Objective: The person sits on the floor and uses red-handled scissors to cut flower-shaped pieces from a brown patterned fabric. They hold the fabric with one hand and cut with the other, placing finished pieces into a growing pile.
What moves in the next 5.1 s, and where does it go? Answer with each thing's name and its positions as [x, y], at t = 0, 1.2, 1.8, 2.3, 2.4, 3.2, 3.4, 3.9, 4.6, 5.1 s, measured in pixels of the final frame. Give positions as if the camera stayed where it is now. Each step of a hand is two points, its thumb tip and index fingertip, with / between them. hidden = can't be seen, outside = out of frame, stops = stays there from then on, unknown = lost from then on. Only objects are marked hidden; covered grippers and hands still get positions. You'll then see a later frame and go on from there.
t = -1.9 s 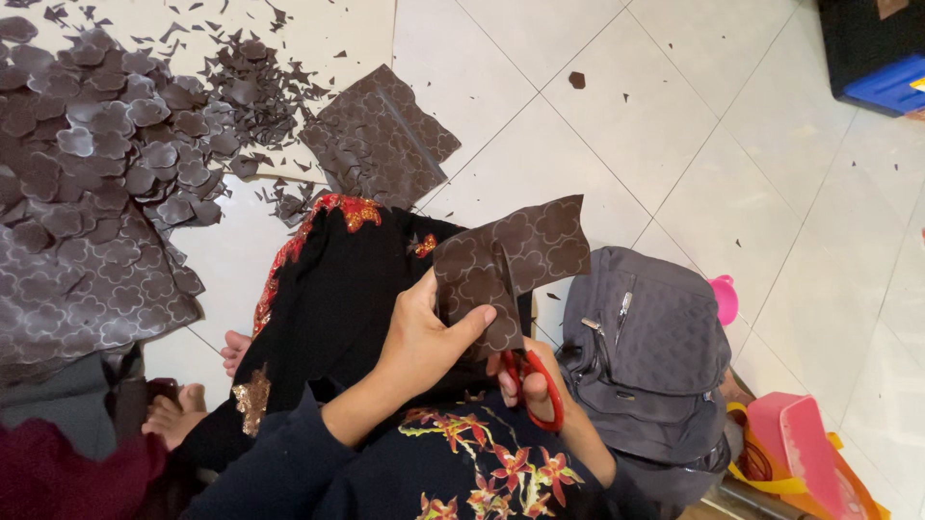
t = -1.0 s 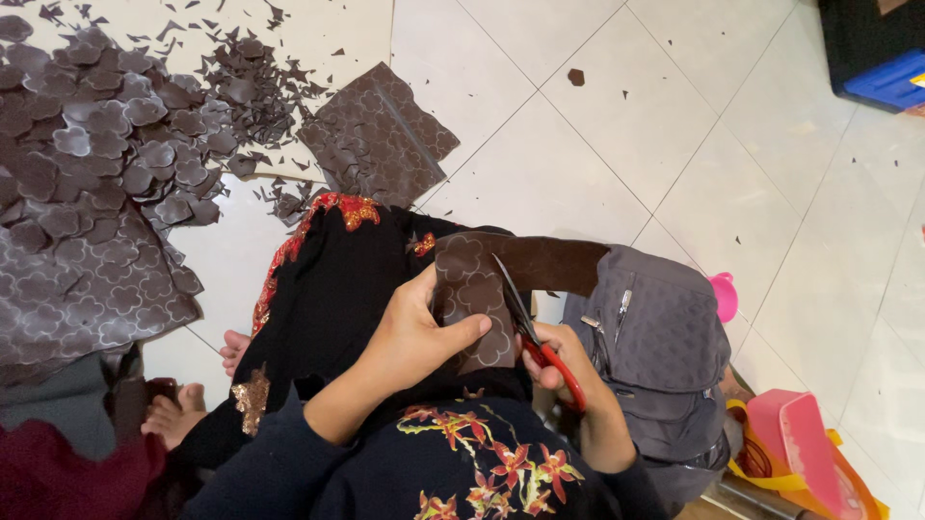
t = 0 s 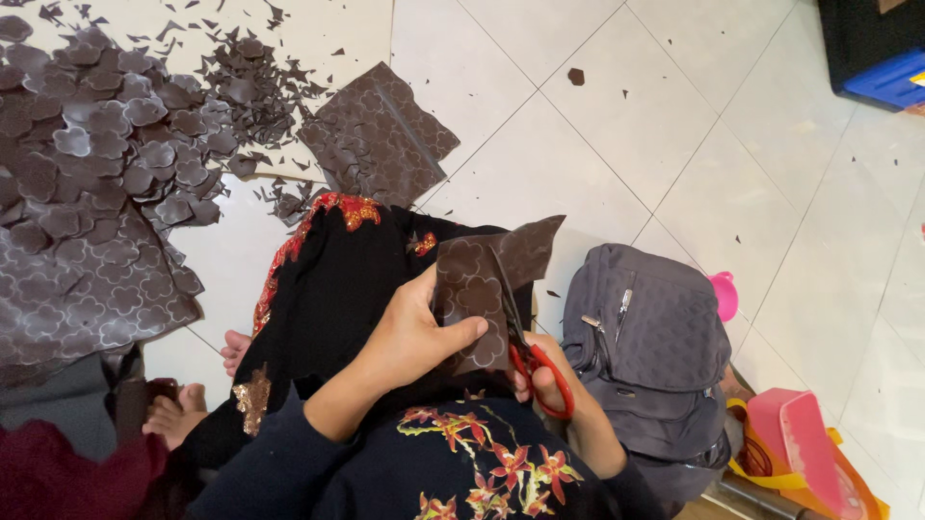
red-handled scissors: [522, 344] [522, 341] [531, 327] [578, 304] [581, 304] [529, 341] [513, 351] [515, 338] [524, 343] [527, 342]
brown patterned fabric piece: [473, 296] [476, 302] [477, 287] [500, 309] [502, 320] [453, 203] [474, 213] [496, 230] [503, 235] [496, 251]
left hand: [483, 324]/[484, 273] [483, 332]/[486, 274] [484, 304]/[492, 279] [468, 307]/[486, 300] [471, 317]/[486, 310] [426, 249]/[441, 227] [453, 260]/[464, 230] [484, 288]/[474, 235] [486, 290]/[467, 230] [482, 294]/[456, 263]
right hand: [549, 372]/[504, 362] [567, 363]/[499, 374] [557, 355]/[513, 359] [542, 326]/[542, 332] [547, 323]/[550, 325] [538, 376]/[506, 354] [529, 391]/[493, 362] [533, 379]/[492, 354] [548, 385]/[510, 366] [557, 385]/[524, 367]

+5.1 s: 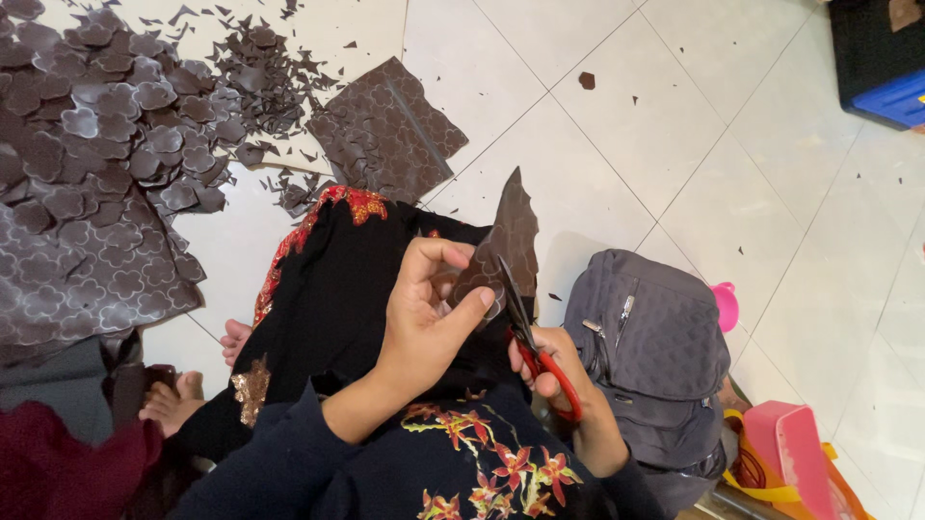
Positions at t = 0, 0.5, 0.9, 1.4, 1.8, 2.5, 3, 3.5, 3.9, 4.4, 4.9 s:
red-handled scissors: [529, 344] [533, 347] [534, 349] [537, 351] [524, 358] [514, 340] [509, 333] [507, 330] [508, 331] [518, 331] [516, 326]
brown patterned fabric piece: [504, 251] [506, 257] [502, 274] [508, 270] [522, 287] [505, 264] stops
left hand: [488, 294]/[464, 261] [482, 297]/[496, 256] [481, 312]/[508, 261] [498, 315]/[501, 234] [498, 308]/[515, 261] [482, 296]/[494, 238] [482, 291]/[482, 221] [481, 293]/[476, 215] [484, 298]/[480, 216] [485, 299]/[492, 218] [487, 274]/[490, 239]
right hand: [558, 387]/[524, 368] [558, 392]/[529, 371] [568, 398]/[533, 379] [574, 397]/[527, 384] [563, 399]/[497, 378] [551, 382]/[497, 365] [536, 375]/[508, 366] [535, 372]/[499, 365] [533, 373]/[504, 365] [548, 367]/[516, 363] [536, 371]/[500, 354]

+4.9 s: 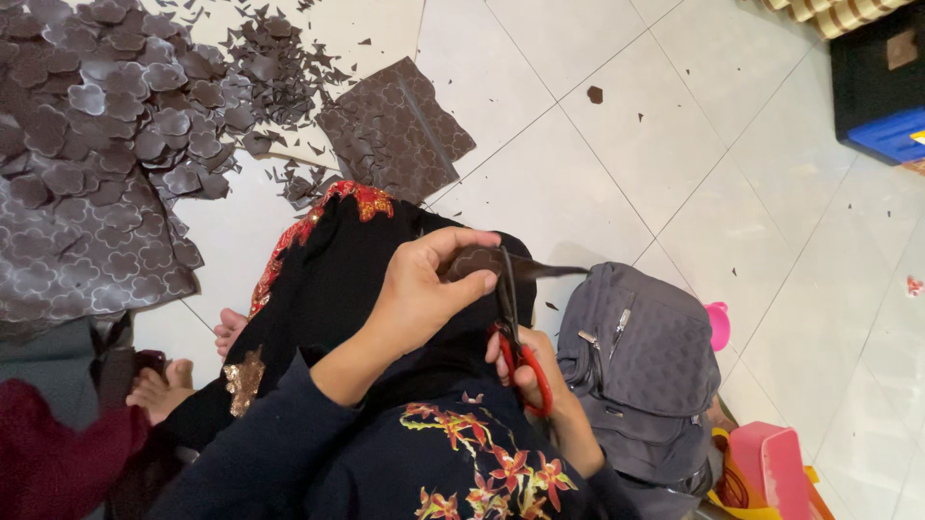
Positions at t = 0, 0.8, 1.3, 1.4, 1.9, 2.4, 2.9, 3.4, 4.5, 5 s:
red-handled scissors: [513, 332] [518, 336] [516, 339] [515, 339] [505, 336] [507, 327] [515, 325] [527, 314] [494, 298] [496, 299]
brown patterned fabric piece: [512, 267] [507, 269] [505, 291] [505, 289] [501, 294] [464, 294] stops
flower-shaped brown fabric cutout: hidden hidden hidden hidden hidden [455, 263] [459, 265] [494, 309] [463, 251] [464, 253]
left hand: [490, 278]/[495, 243] [493, 286]/[507, 244] [464, 297]/[492, 227] [463, 297]/[491, 228] [472, 298]/[487, 211] [467, 288]/[478, 231] [468, 279]/[469, 251] [503, 319]/[509, 301] [467, 255]/[468, 248] [466, 260]/[467, 251]
right hand: [532, 377]/[496, 359] [544, 377]/[511, 370] [543, 382]/[519, 373] [544, 381]/[520, 373] [528, 378]/[497, 373] [539, 360]/[497, 372] [528, 361]/[495, 353] [501, 337]/[500, 329] [485, 311]/[477, 318] [490, 311]/[484, 327]

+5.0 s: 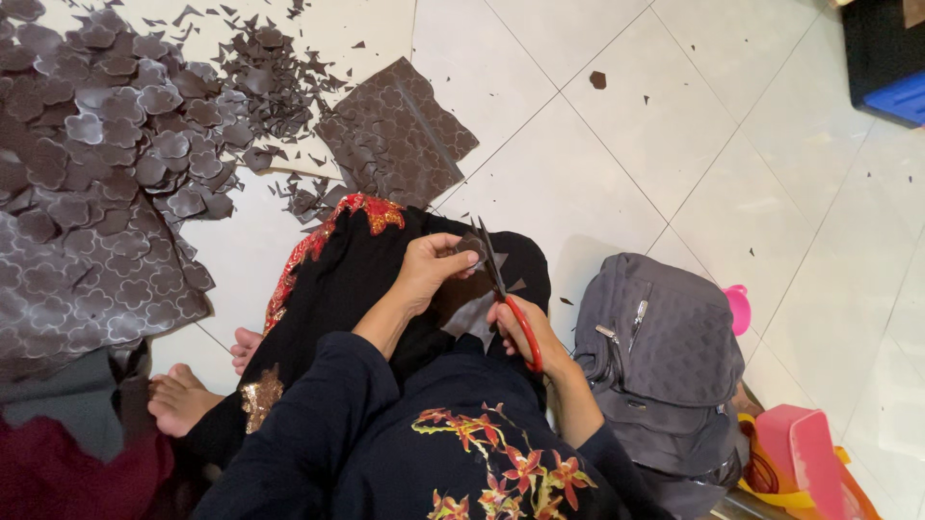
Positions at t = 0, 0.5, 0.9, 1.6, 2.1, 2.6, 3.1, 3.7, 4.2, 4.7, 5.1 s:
brown patterned fabric piece: [467, 306] [467, 306] [467, 306] [467, 306] [467, 306] [467, 306] [467, 306] [467, 306] [467, 306] [476, 289] [478, 274]
flower-shaped brown fabric cutout: [470, 248] [469, 249] [469, 250] [470, 259] [468, 262] [468, 263] [280, 160] hidden hidden hidden hidden
left hand: [473, 255]/[473, 246] [473, 255]/[473, 247] [471, 255]/[471, 247] [474, 269]/[475, 266] [472, 272]/[473, 271] [472, 271]/[474, 269] [293, 165]/[281, 169] [655, 474]/[682, 458] outside/[704, 503] [467, 311]/[451, 254] [470, 279]/[463, 264]
right hand: [499, 305]/[494, 321] [499, 308]/[499, 328] [501, 309]/[505, 331] [504, 323]/[505, 320] [506, 326]/[524, 333] [504, 323]/[516, 337] [504, 303]/[501, 324] [517, 292]/[510, 318] [509, 301]/[502, 325] [513, 295]/[501, 317] [512, 296]/[499, 314]

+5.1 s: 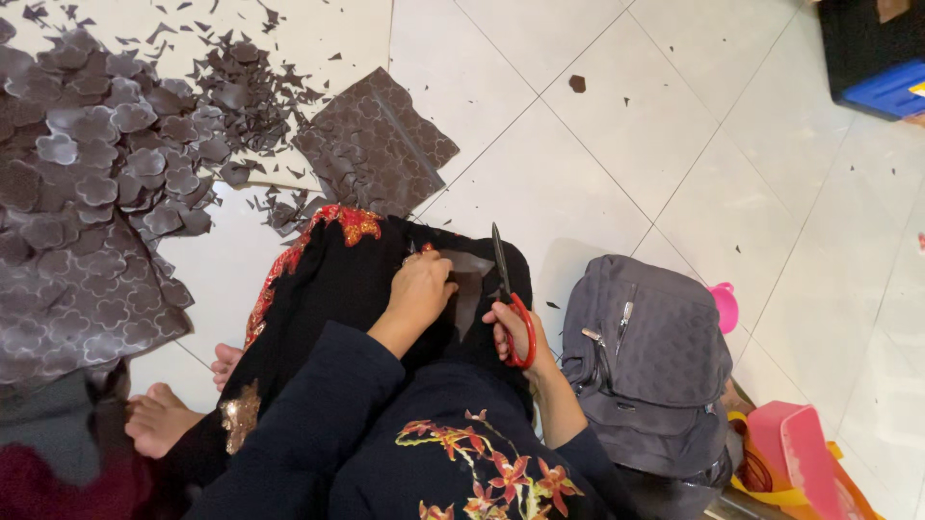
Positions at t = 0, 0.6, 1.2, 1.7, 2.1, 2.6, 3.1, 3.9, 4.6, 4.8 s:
red-handled scissors: [507, 295] [559, 273] [544, 262] [521, 323] [505, 325] [500, 327] stops
brown patterned fabric piece: [465, 282] [512, 260] [495, 256] [469, 214] [470, 218] [471, 222] stops
left hand: [458, 287]/[450, 272] [479, 284]/[479, 247] [481, 270]/[488, 257] [468, 238]/[470, 227] [469, 247]/[469, 233] [470, 252]/[470, 238] stops
right hand: [501, 303]/[489, 322] [523, 290]/[525, 289] [521, 283]/[524, 281] [512, 339]/[506, 342] [495, 352]/[494, 351] [496, 350]/[488, 351] [498, 348]/[493, 354] [498, 337]/[495, 355] stops

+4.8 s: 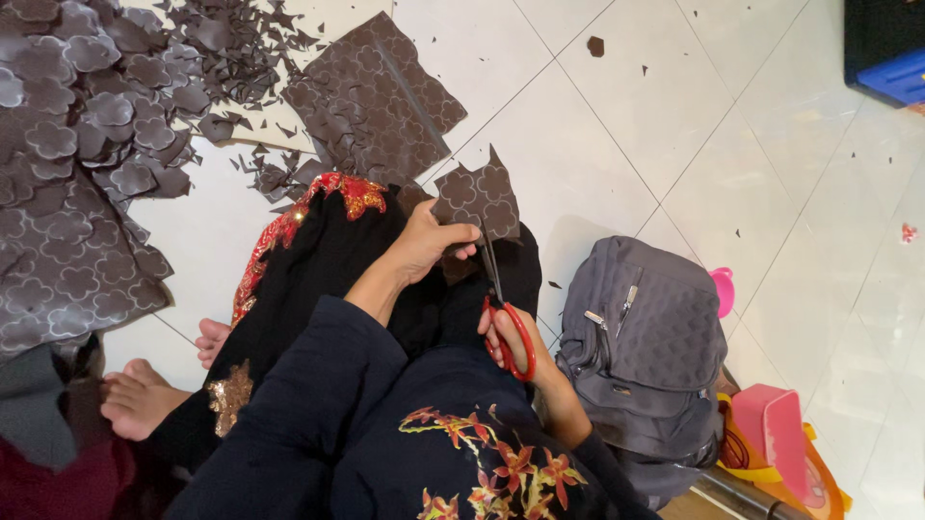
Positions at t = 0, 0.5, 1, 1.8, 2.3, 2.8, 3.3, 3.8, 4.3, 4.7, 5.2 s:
red-handled scissors: [497, 298] [500, 296] [501, 292] [514, 298] [574, 256] [560, 251] [520, 287] [509, 287] [505, 279] stops
brown patterned fabric piece: [477, 199] [478, 197] [486, 209] [472, 190] [499, 236] [510, 229] [482, 205] [492, 213] [507, 223] stops
left hand: [475, 229]/[475, 214] [477, 229]/[475, 215] [485, 239]/[481, 217] [465, 215]/[467, 201] [467, 226]/[483, 232] [484, 226]/[490, 225] [465, 201]/[466, 199] [476, 209]/[477, 203] [486, 226]/[481, 211] [485, 224]/[479, 205] [487, 225]/[481, 203]
right hand: [499, 311]/[485, 331] [500, 305]/[495, 334] [504, 300]/[491, 326] [516, 311]/[500, 319] [522, 268]/[538, 268] [519, 264]/[535, 263] [516, 301]/[505, 313] [515, 296]/[498, 318] [506, 292]/[487, 303] [507, 293]/[489, 301] [512, 296]/[495, 303]

